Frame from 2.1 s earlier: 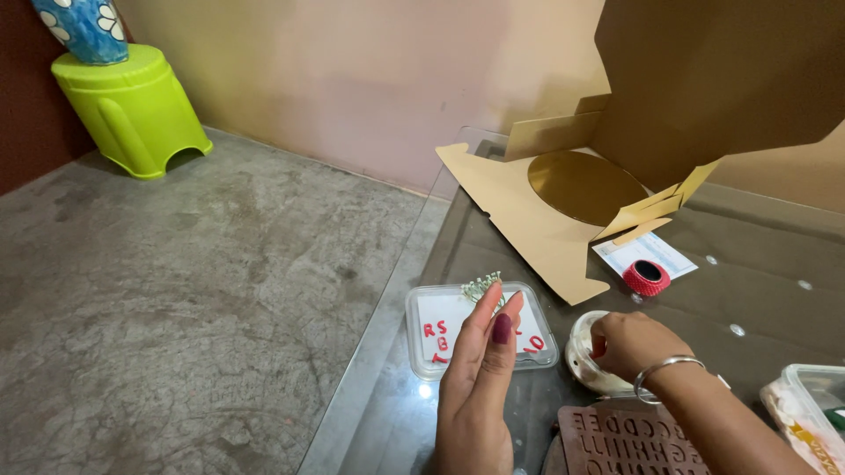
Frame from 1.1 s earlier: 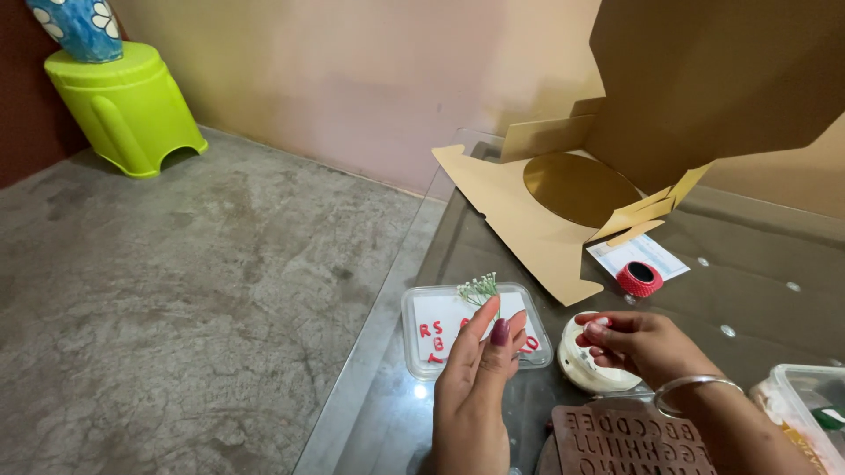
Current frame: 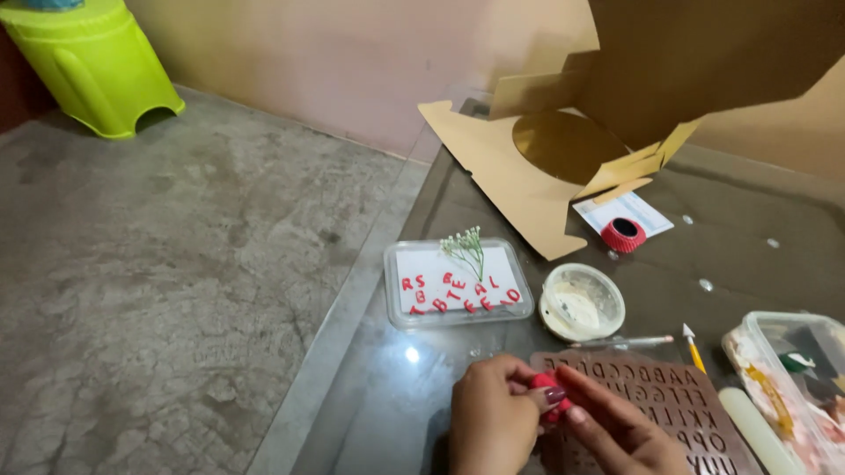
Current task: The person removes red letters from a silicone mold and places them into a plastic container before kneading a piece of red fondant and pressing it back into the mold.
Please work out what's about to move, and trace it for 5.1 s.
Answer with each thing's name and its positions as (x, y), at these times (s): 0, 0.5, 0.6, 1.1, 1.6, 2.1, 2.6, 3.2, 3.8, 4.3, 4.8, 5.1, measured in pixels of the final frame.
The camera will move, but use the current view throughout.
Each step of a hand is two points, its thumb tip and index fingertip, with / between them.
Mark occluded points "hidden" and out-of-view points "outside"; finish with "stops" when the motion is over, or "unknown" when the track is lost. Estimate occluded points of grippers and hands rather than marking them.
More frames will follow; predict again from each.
red fondant lump: (549, 396) (596, 431) (602, 423) (617, 431) (629, 411) (641, 437) (668, 409) (578, 284) (587, 310) (584, 302) (581, 295) (584, 290)
left hand: (547, 392)/(541, 389) (603, 419)/(604, 436) (624, 435)/(626, 425) (604, 413)/(604, 442) (631, 418)/(626, 381) (636, 416)/(646, 437) (515, 310)/(528, 292) (357, 257)/(397, 209) (341, 264)/(376, 217) (352, 266)/(383, 222) (368, 265)/(397, 225) unknown
right hand: (573, 417)/(566, 373) (606, 430)/(603, 405) (620, 430)/(611, 405) (608, 445)/(612, 406) (658, 440)/(652, 416) (641, 455)/(625, 406) (691, 414)/(664, 375) (579, 291)/(571, 286) (594, 300)/(597, 292) (585, 307)/(578, 306) (580, 304)/(578, 304) (582, 276)/(572, 285)

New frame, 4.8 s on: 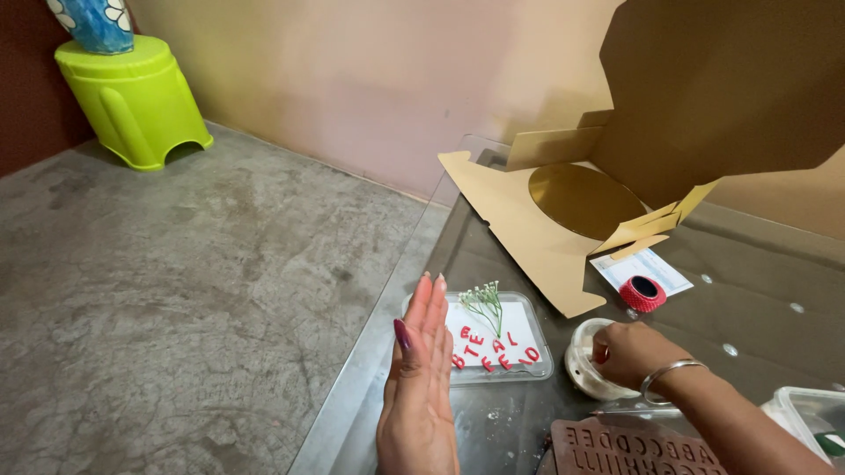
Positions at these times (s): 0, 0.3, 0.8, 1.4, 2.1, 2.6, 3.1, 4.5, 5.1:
red fondant lump: (601, 352) (604, 348) (601, 339) (610, 472) outside outside outside outside outside
right hand: (600, 362)/(598, 361) (602, 333)/(591, 341) (608, 332)/(591, 331) outside/(605, 446) outside outside outside outside/(643, 463) outside/(640, 474)

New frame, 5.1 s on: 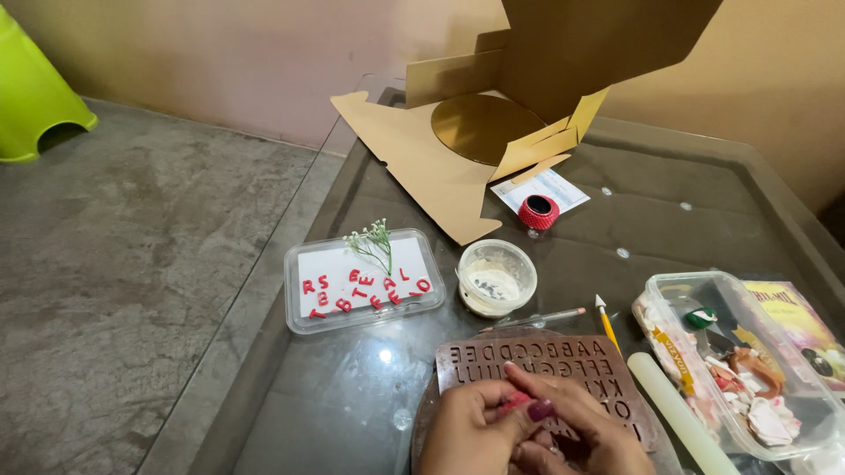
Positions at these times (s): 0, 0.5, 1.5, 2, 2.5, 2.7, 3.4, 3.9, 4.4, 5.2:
red fondant lump: (519, 402) (534, 413) (551, 428) (549, 400) (566, 373) (553, 357) (506, 264) (510, 293) (507, 282) (555, 397)
left hand: (541, 404)/(542, 413) (510, 375)/(538, 407) (531, 389)/(544, 367) (509, 366)/(521, 357) (408, 297)/(453, 289) (393, 294)/(438, 287) (396, 297)/(428, 286) (396, 296)/(432, 295) (399, 297)/(436, 299) (536, 402)/(535, 390)
right hand: (514, 443)/(512, 370) (543, 420)/(542, 394) (564, 418)/(544, 388) (558, 411)/(537, 375) (586, 369)/(560, 362) (571, 339)/(537, 331) (505, 268)/(515, 246) (514, 285)/(512, 285) (500, 291)/(507, 282) (575, 411)/(568, 379)

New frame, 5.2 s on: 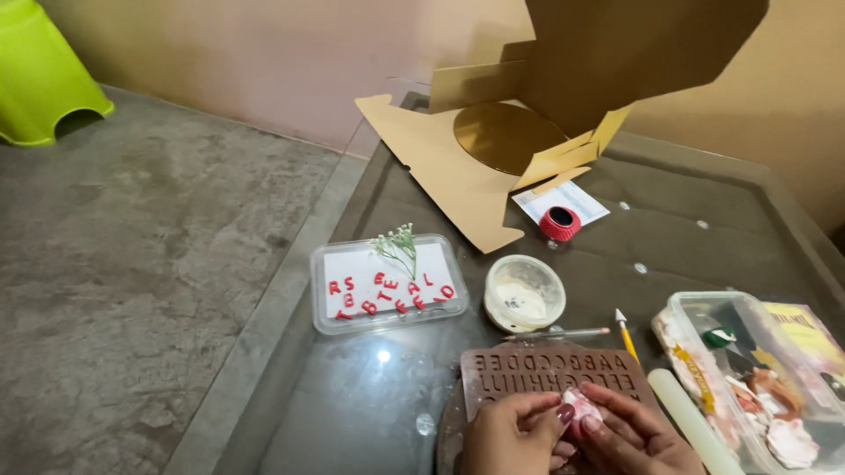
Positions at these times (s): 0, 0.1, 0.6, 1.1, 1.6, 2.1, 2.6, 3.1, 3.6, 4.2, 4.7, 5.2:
red fondant lump: (578, 409) (580, 411) (566, 409) (565, 401) (572, 415) (564, 392) (568, 401) (581, 407) (559, 388) (583, 408) (575, 425) (568, 391)
left hand: (562, 413)/(560, 401) (574, 417)/(566, 399) (540, 391)/(540, 380) (574, 403)/(569, 395) (557, 401)/(573, 420) (573, 395)/(568, 420) (562, 393)/(569, 393) (571, 397)/(583, 403) (564, 396)/(571, 389) (563, 399)/(584, 401) (570, 400)/(581, 419) (563, 392)/(579, 398)
right hand: (597, 424)/(589, 392) (602, 424)/(592, 392) (561, 426)/(569, 389) (577, 415)/(576, 388) (576, 430)/(572, 395) (569, 430)/(571, 390) (577, 428)/(570, 383) (590, 417)/(574, 374) (588, 420)/(567, 369) (613, 408)/(572, 377) (585, 436)/(563, 387) (597, 420)/(571, 376)

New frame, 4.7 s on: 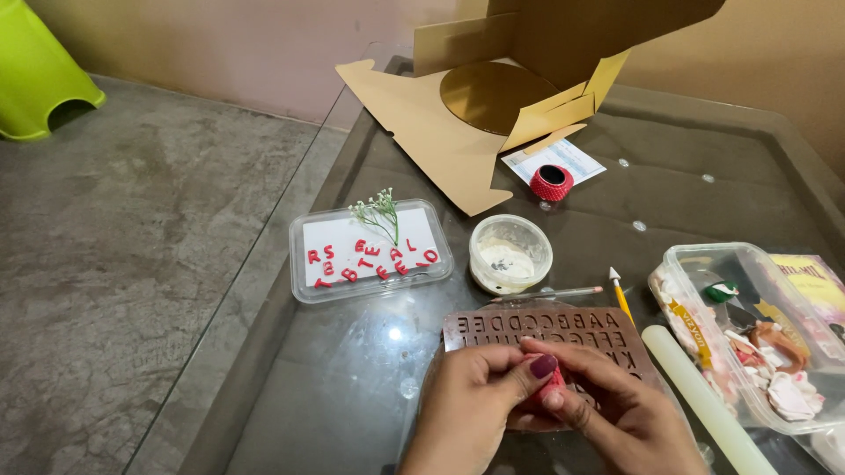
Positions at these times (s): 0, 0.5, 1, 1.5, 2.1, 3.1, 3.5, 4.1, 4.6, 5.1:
red fondant lump: (548, 381) (540, 349) (536, 359) (543, 374) (610, 356) (550, 362) (514, 354) (441, 346) hidden hidden
yellow modelling tool with white tip: (621, 296) (621, 296) (621, 296) (621, 296) (621, 296) (621, 296) (621, 296) (614, 286) (630, 267) (667, 332)
left hand: (540, 356)/(554, 375) (533, 349)/(552, 355) (510, 345)/(538, 359) (529, 346)/(519, 331) (475, 350)/(450, 320) (509, 352)/(531, 365) (497, 344)/(510, 337) (457, 312)/(474, 318) (450, 298)/(466, 341) (459, 344)/(432, 333)
right hand: (558, 392)/(539, 346) (568, 375)/(544, 334) (558, 377)/(540, 343) (535, 387)/(532, 338) (600, 351)/(591, 328) (550, 377)/(548, 346) (542, 362)/(519, 324) (619, 290)/(632, 275) (619, 273)/(619, 264) (618, 353)/(644, 315)

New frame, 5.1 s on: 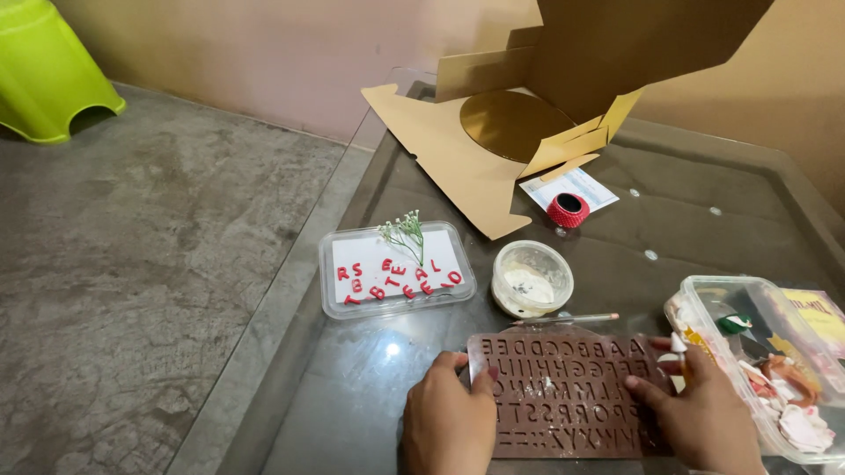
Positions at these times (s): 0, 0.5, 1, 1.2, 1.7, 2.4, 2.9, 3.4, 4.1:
red fondant lump: hidden hidden (522, 380) (557, 405) (551, 391) (571, 400) (555, 393) (553, 390) (470, 341)
yellow modelling tool with white tip: (684, 362) (672, 377) (643, 424) (612, 430) (609, 424) (643, 431) (646, 436) (629, 420) (708, 437)
left hand: (486, 366)/(457, 353) (476, 377)/(448, 341) (539, 368)/(553, 376) (547, 361)/(577, 390) (572, 383)/(579, 402) (574, 400)/(587, 404) (567, 385)/(571, 409) (567, 382)/(568, 406) (455, 321)/(491, 329)
right hand: (635, 380)/(660, 344) (673, 380)/(654, 362) (585, 426)/(582, 380) (559, 433)/(563, 378) (587, 433)/(575, 383) (598, 424)/(577, 379) (584, 422)/(580, 387) (579, 420)/(580, 381) (693, 374)/(668, 373)

